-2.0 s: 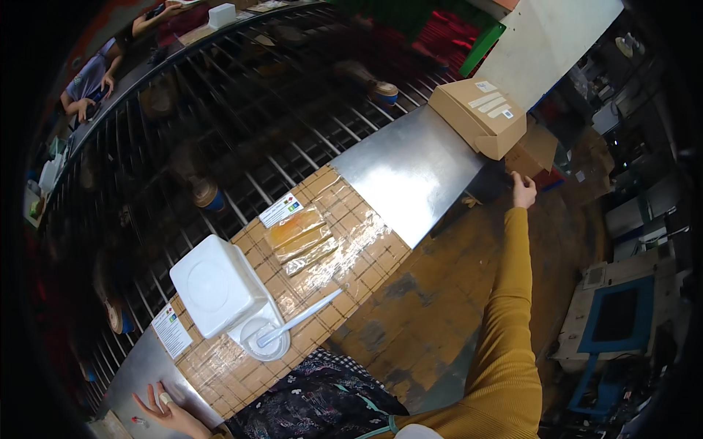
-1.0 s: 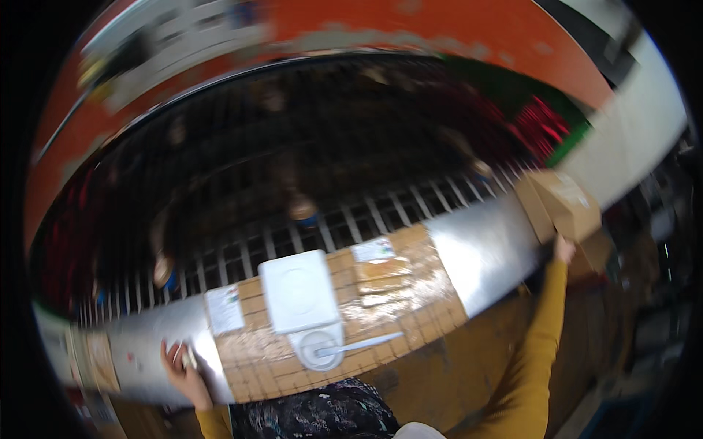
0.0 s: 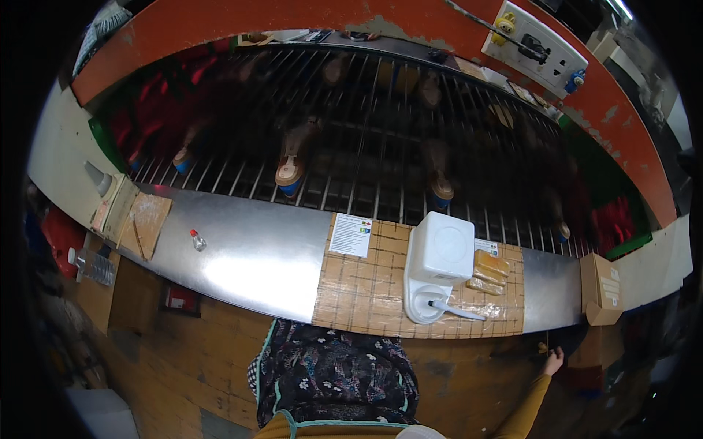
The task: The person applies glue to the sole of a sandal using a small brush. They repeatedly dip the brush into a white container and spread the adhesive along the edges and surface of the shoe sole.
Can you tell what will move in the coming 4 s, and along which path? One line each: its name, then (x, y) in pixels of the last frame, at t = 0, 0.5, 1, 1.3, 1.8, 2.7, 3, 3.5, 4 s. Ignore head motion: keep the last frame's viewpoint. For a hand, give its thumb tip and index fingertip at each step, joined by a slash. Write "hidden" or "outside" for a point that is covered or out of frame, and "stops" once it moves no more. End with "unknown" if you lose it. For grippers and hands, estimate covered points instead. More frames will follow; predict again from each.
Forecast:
cork-soled sandal with brown straps on a blue last: (292, 161) (292, 161) (292, 161) (292, 161) (292, 161) (291, 151) (286, 187) (291, 254) (293, 262)
left hand: (266, 424)/(262, 417) (268, 358)/(268, 356) (272, 327)/(273, 324) (263, 352)/(263, 347) (244, 398)/(247, 391) (259, 245)/(280, 239) (240, 238)/(265, 223) (247, 256)/(296, 226) (247, 248)/(284, 222)
right hand: (551, 350)/(557, 345) (406, 414)/(409, 410) (399, 345)/(402, 341) (399, 388)/(399, 383) (413, 400)/(424, 392) (276, 175)/(309, 152) (306, 199)/(340, 160) (310, 297)/(340, 253) (346, 276)/(347, 257)

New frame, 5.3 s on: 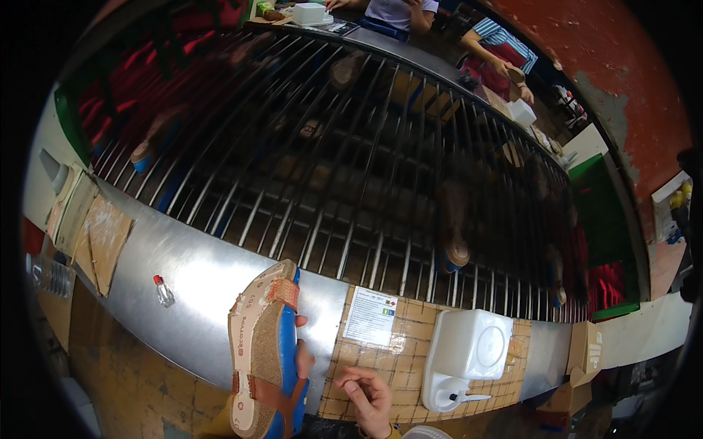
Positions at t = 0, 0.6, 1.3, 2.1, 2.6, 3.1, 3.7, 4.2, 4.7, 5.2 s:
small pale blue glue brush: (472, 397) (472, 397) (460, 386) (445, 404) (445, 406) (449, 403) (451, 403) (452, 401) (485, 409) (485, 409)
left hand: (253, 352)/(301, 319) (248, 348)/(295, 318) (246, 331)/(299, 310) (259, 333)/(294, 321) (258, 330)/(292, 322) (253, 337)/(299, 324) (260, 333)/(298, 324) (253, 336)/(298, 325) (254, 332)/(304, 321) (261, 318)/(299, 315)
right hand: (342, 384)/(339, 369) (333, 375)/(332, 357) (462, 397)/(471, 387) (449, 402)/(456, 396) (449, 405)/(458, 396) (451, 404)/(466, 393) (454, 405)/(467, 394) (453, 405)/(464, 394) outside unknown

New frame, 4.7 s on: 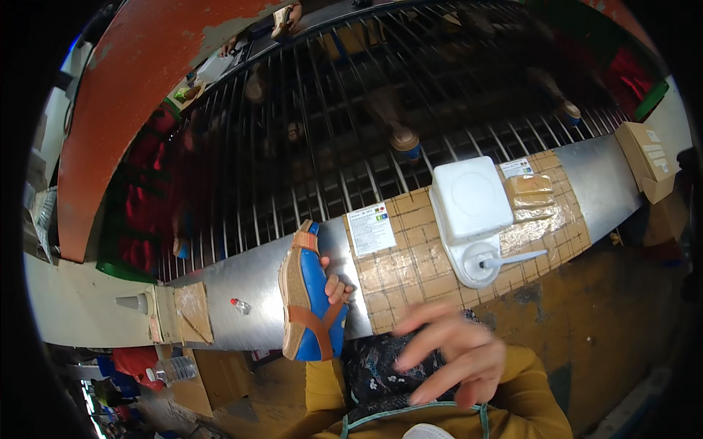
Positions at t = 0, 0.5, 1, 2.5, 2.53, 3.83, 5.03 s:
cork-soled sandal with brown straps on a blue last: (309, 294) (307, 293) (311, 289) (242, 349) (242, 354) (211, 336) (367, 315)
small pale blue glue brush: (513, 259) (513, 259) (513, 259) (513, 275) (511, 274) (510, 272) (373, 265)
left hand: (295, 285)/(325, 258) (299, 275)/(321, 257) (289, 272)/(324, 253) (217, 400)/(197, 281) (223, 407)/(196, 285) (247, 354)/(210, 293) (378, 303)/(346, 301)
right hand: (462, 411)/(414, 396) outside (465, 355)/(467, 347) (520, 271)/(522, 268) (517, 271)/(519, 267) (523, 264)/(524, 270) (404, 262)/(406, 250)

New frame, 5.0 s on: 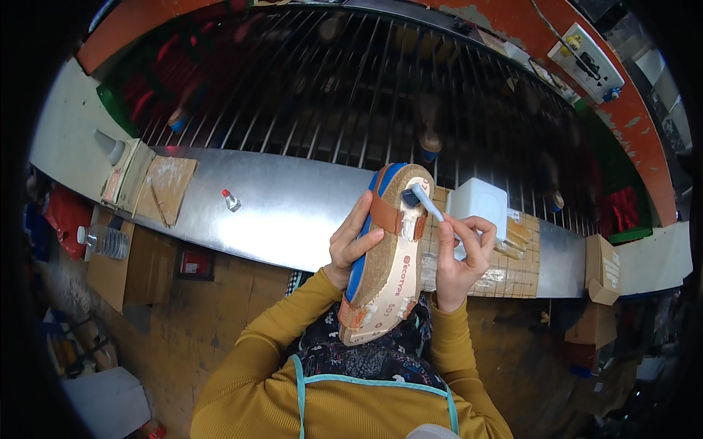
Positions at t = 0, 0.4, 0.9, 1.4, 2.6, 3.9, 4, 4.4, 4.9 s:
cork-soled sandal with brown straps on a blue last: (384, 255) (386, 255) (389, 259) (385, 259) (389, 260) (377, 245) (377, 246) (379, 243) (384, 233)
small pale blue glue brush: (433, 211) (448, 212) (458, 213) (443, 231) (452, 231) (420, 242) (423, 238) (424, 238) (422, 256)
left hand: (391, 250)/(383, 232) (391, 250)/(391, 234) (395, 256)/(396, 233) (394, 254)/(395, 231) (397, 257)/(401, 234) (381, 237)/(377, 219) (381, 237)/(378, 220) (381, 233)/(379, 217) (389, 224)/(386, 202)
right hand: (438, 225)/(445, 216) (450, 222)/(461, 214) (457, 223)/(467, 214) (445, 238)/(452, 229) (456, 240)/(465, 231) (429, 254)/(435, 245) (429, 251)/(437, 242) (431, 248)/(440, 237) (425, 264)/(435, 252)

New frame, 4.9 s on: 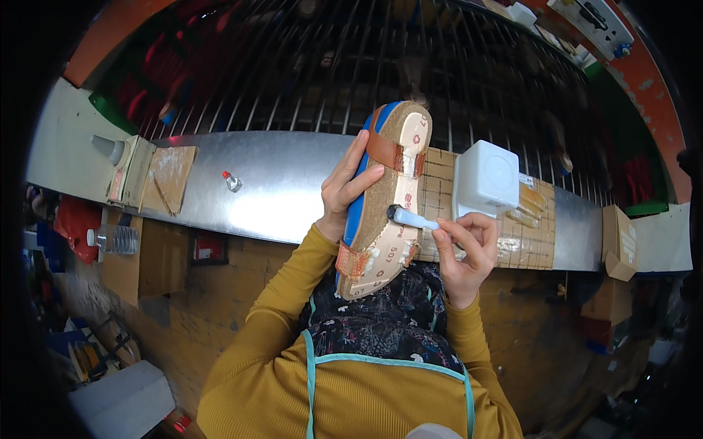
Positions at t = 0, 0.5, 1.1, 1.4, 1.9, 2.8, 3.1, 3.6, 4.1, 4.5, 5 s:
cork-soled sandal with brown straps on a blue last: (384, 201) (386, 189) (381, 184) (378, 186) (379, 191) (362, 198) (372, 201) (391, 186) (368, 190) (362, 188) (371, 187)
small pale blue glue brush: (426, 224) (417, 239) (421, 237) (421, 231) (409, 242) (492, 248) (487, 247) (444, 254) (419, 240) (416, 221) (424, 224)
left hand: (390, 191)/(383, 168) (388, 176)/(383, 150) (384, 172)/(379, 148) (381, 172)/(379, 151) (384, 178)/(371, 152) (375, 198)/(345, 151) (388, 208)/(356, 156) (401, 188)/(383, 148) (382, 188)/(365, 158) (376, 188)/(367, 160) (382, 183)/(366, 150)
right hand: (430, 232)/(440, 220) (419, 246)/(430, 233) (431, 243)/(436, 234) (427, 240)/(435, 226) (421, 241)/(429, 227) (499, 256)/(503, 255) (495, 254)/(496, 257) (449, 259)/(455, 251) (427, 250)/(433, 240) (423, 237)/(431, 224) (428, 234)/(433, 224)

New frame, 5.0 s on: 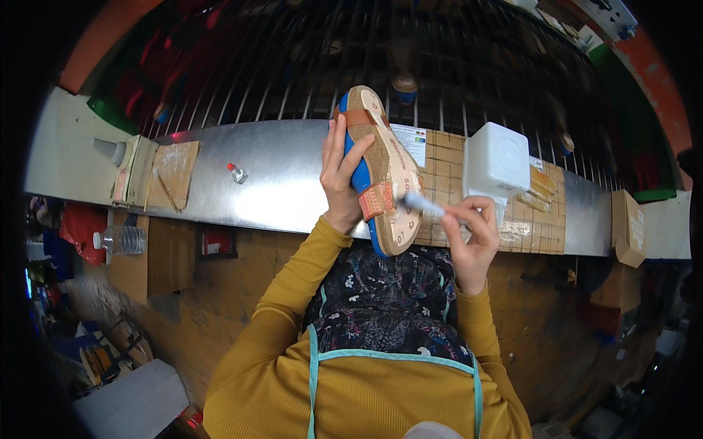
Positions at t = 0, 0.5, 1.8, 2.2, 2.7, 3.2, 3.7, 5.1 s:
cork-soled sandal with brown straps on a blue last: (379, 172) (366, 164) (386, 165) (375, 175) (374, 187) (376, 191) (364, 177) (323, 153)
small pale blue glue brush: (434, 209) (431, 218) (423, 245) (435, 222) (413, 256) (425, 246) (415, 253) (503, 234)
left hand: (390, 168)/(371, 135) (385, 164)/(362, 129) (405, 172)/(373, 120) (404, 185)/(376, 124) (389, 175)/(384, 128) (391, 190)/(387, 135) (387, 177)/(365, 121) (248, 173)/(298, 119)
right hand: (439, 219)/(443, 208) (438, 230)/(445, 220) (432, 247)/(443, 236) (439, 243)/(448, 231) (427, 254)/(436, 243) (430, 249)/(441, 237) (421, 258)/(432, 248) (510, 246)/(513, 244)

